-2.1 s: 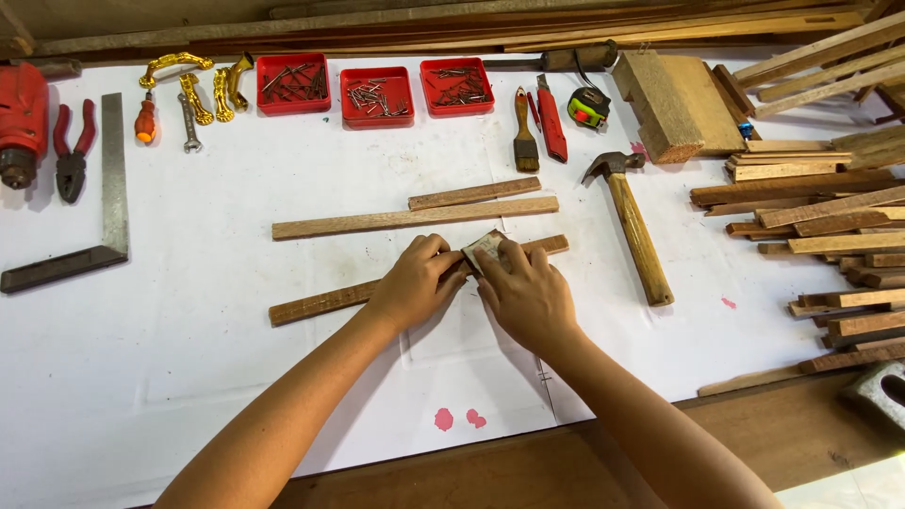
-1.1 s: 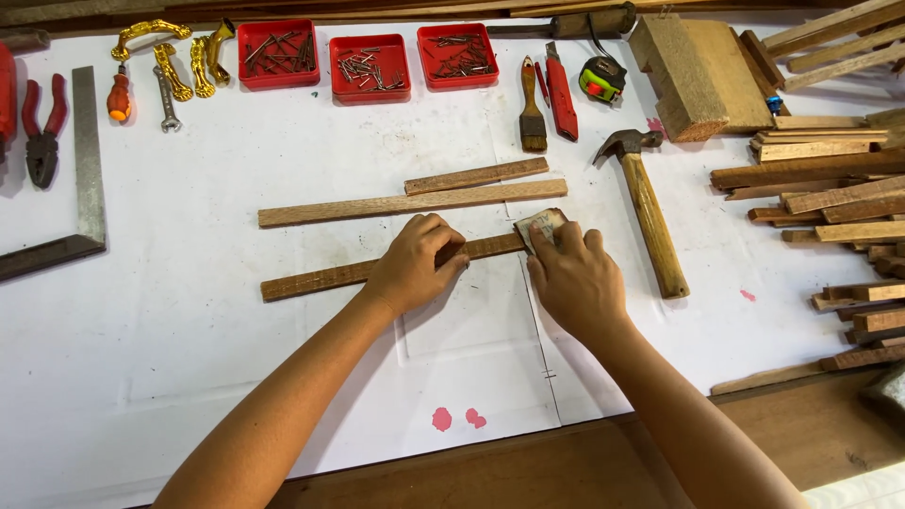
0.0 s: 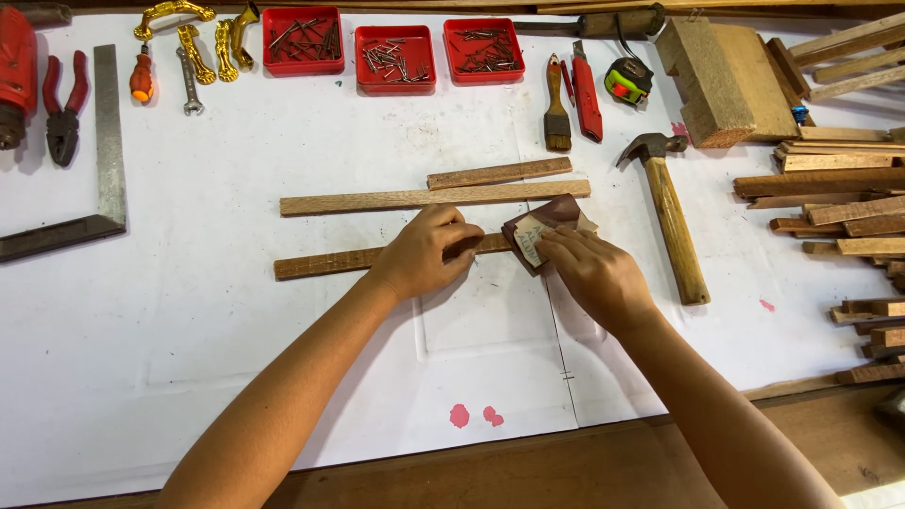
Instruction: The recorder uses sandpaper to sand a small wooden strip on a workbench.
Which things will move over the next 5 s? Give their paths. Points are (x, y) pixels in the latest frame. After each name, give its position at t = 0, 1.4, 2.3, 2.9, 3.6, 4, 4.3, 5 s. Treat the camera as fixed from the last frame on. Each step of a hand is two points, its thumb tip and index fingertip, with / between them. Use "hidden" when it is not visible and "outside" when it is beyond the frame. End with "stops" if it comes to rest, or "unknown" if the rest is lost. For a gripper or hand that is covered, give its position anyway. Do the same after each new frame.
folded sandpaper: (547, 232) (513, 238) (476, 234) (449, 238) (420, 237) (379, 243) (388, 240) (355, 246)
left hand: (472, 255)/(479, 239) (468, 254)/(463, 249) (391, 256)/(391, 252) (336, 261)/(343, 250) (316, 267)/(319, 252) (298, 266)/(306, 253) (294, 265)/(294, 258) (270, 263)/(277, 259)
right hand: (557, 256)/(545, 242) (516, 266)/(495, 244) (489, 252)/(461, 245) (461, 258)/(433, 248) (425, 257)/(400, 247) (382, 269)/(357, 255) (388, 262)/(367, 253) (354, 269)/(328, 263)

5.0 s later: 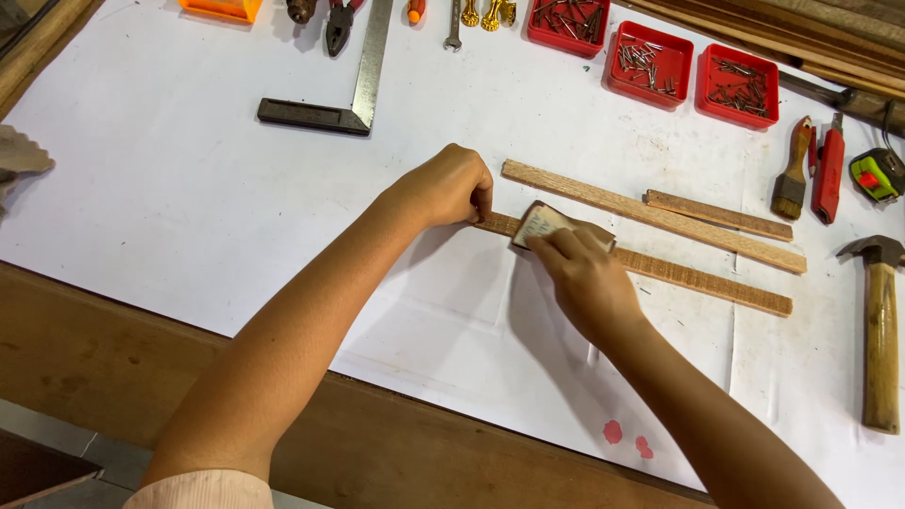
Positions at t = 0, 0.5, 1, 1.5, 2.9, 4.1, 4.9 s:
brown wooden strip: (626, 260) (632, 260) (653, 260) (651, 249) (621, 242) (617, 237) (624, 236)
folded sandpaper: (563, 233) (571, 230) (574, 228) (608, 228) (767, 275) (747, 276) (737, 271)
left hand: (470, 217)/(479, 216) (474, 211)/(478, 213) (505, 248)/(512, 250) (538, 235)/(537, 233) (629, 254)/(664, 250) (670, 260)/(675, 260) (659, 258)/(671, 250)
right hand: (551, 254)/(530, 238) (568, 251)/(543, 237) (569, 266)/(542, 244) (596, 258)/(572, 234) (756, 293)/(742, 278) (720, 295)/(713, 278) (716, 290)/(708, 275)

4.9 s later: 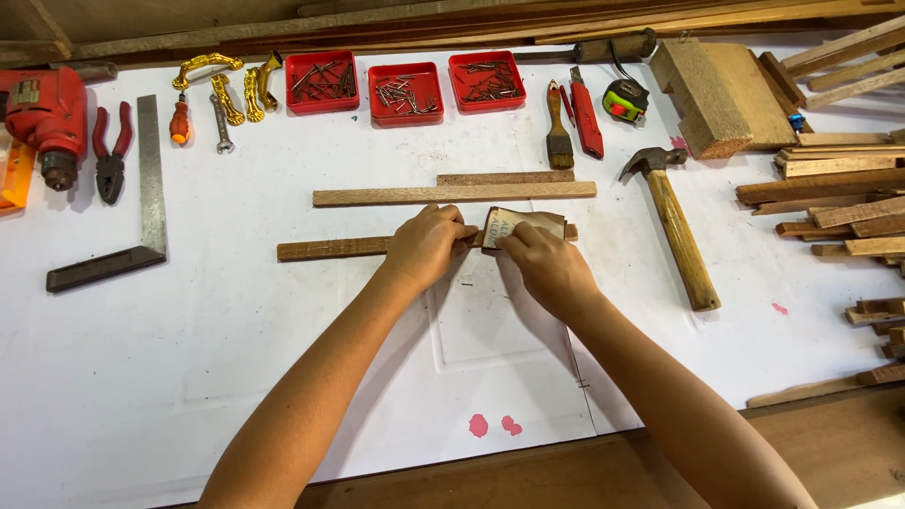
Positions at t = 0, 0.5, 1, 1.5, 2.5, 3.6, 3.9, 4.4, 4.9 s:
brown wooden strip: (428, 242) (427, 243) (430, 241) (437, 246) (442, 246) (446, 242) stops
folded sandpaper: (523, 230) (529, 231) (560, 228) (518, 233) (518, 233) (460, 236) (428, 243) (439, 237) (447, 231)
left hand: (464, 247)/(472, 236) (467, 247)/(473, 235) (465, 248)/(470, 232) (421, 259)/(424, 241) (415, 260)/(418, 241) (383, 262)/(389, 245) (373, 260)/(381, 240) (345, 262)/(358, 244) (324, 259)/(330, 240)
right hand: (517, 253)/(505, 244) (520, 254)/(509, 238) (559, 248)/(541, 236) (513, 251)/(496, 241) (517, 255)/(497, 244) (465, 265)/(444, 241) (432, 266)/(415, 249) (443, 258)/(426, 241) (456, 254)/(435, 239)

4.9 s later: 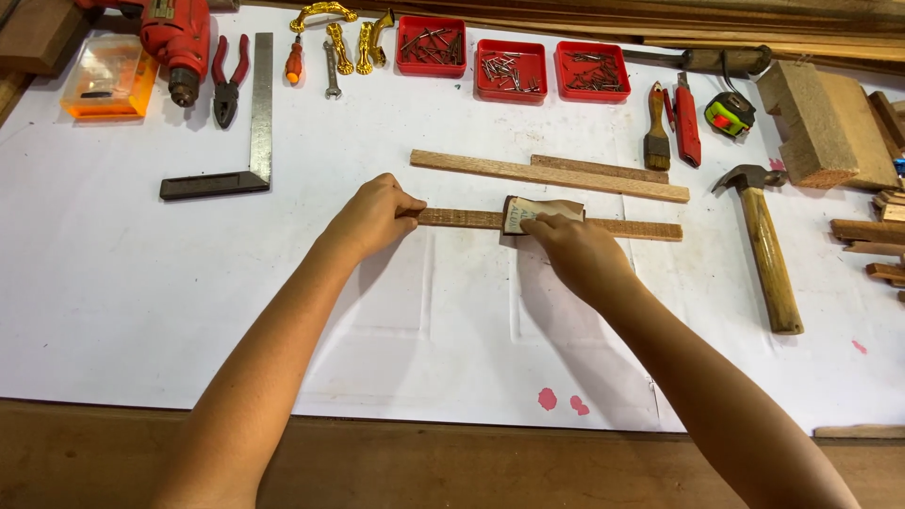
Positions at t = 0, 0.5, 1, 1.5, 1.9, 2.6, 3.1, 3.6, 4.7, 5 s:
folded sandpaper: (543, 218) (457, 217) (478, 212) (448, 217) (491, 224) (537, 227) (589, 226) (631, 230) (649, 233) (697, 237)
left hand: (414, 225)/(421, 207) (410, 223)/(427, 212) (392, 218)/(398, 206) (386, 213)/(391, 214) (433, 231)/(440, 227) (479, 236)/(485, 236) (513, 246)/(517, 242) (519, 243)/(528, 247) (576, 239)/(581, 242) (571, 235)/(575, 242)
right hand: (547, 241)/(529, 223) (455, 239)/(443, 217) (476, 235)/(466, 214) (448, 236)/(432, 220) (500, 245)/(475, 229) (546, 251)/(523, 230) (594, 246)/(574, 230) (644, 249)/(617, 235) (645, 255)/(629, 239) (702, 256)/(681, 240)

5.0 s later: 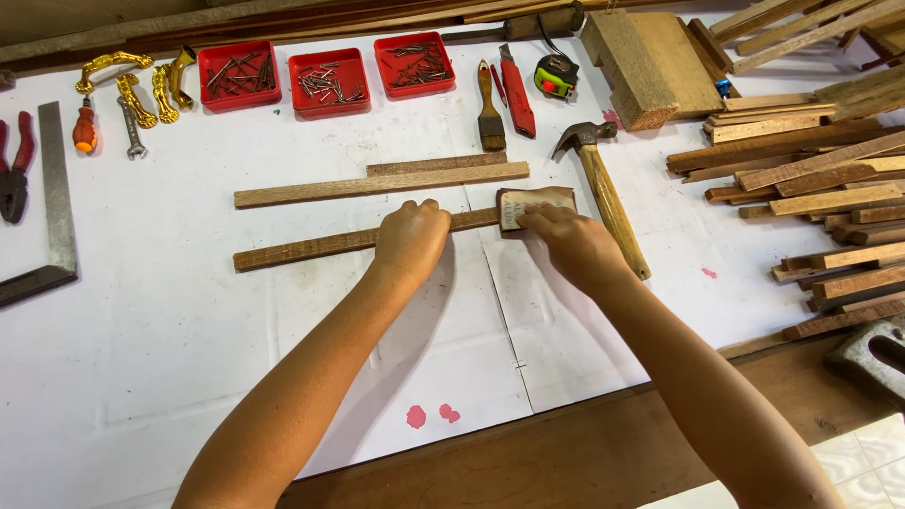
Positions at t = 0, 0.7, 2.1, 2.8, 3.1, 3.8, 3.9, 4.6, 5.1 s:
folded sandpaper: (536, 209) (531, 187) (526, 202) (493, 211) (442, 222) (443, 224) (440, 224) (373, 230) (402, 226)
left hand: (423, 234)/(426, 240) (456, 219)/(454, 215) (460, 226)/(457, 216) (402, 242)/(400, 225) (405, 240)/(404, 222) (406, 241)/(404, 223) (389, 242)/(387, 225) (335, 248)/(336, 230) (338, 251)/(335, 232)
right hand: (545, 227)/(523, 215) (551, 210)/(532, 189) (528, 223)/(525, 212) (489, 227)/(487, 221) (434, 241)/(432, 237) (439, 243)/(435, 241) (438, 245)/(433, 240) (366, 251)/(359, 243) (395, 244)/(388, 240)

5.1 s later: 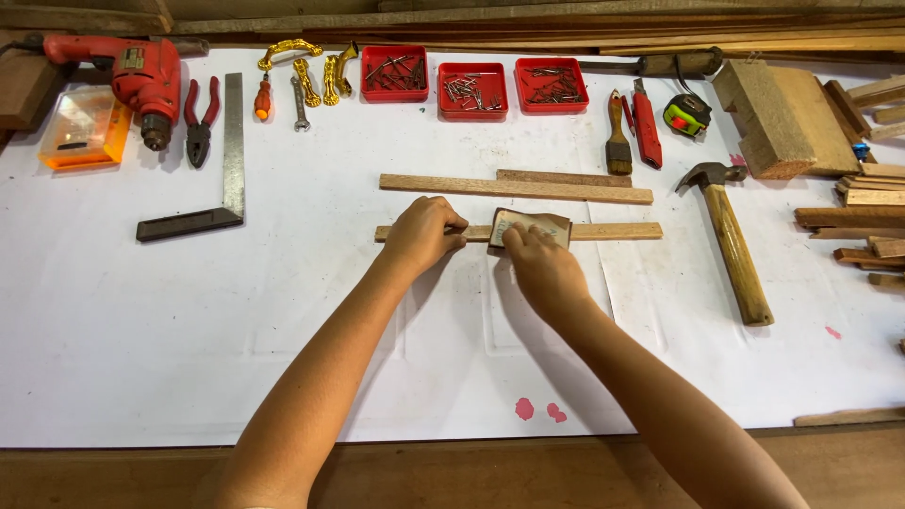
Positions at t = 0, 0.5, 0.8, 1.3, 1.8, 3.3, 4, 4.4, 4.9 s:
folded sandpaper: (530, 230) (497, 231) (483, 226) (484, 229) (421, 227) (468, 228) (548, 223) (554, 224) (587, 225)
left hand: (465, 244)/(464, 227) (414, 247)/(425, 226) (411, 238)/(423, 221) (383, 238)/(395, 225) (382, 234)/(389, 227) (428, 250)/(424, 240) (463, 237)/(469, 237) (476, 240)/(481, 239) (534, 240)/(536, 241)
right hand: (520, 246)/(515, 241) (499, 242)/(491, 237) (484, 243)/(471, 231) (486, 246)/(473, 238) (417, 247)/(411, 238) (468, 248)/(456, 230) (544, 249)/(538, 239) (550, 246)/(540, 234) (582, 247)/(572, 236)

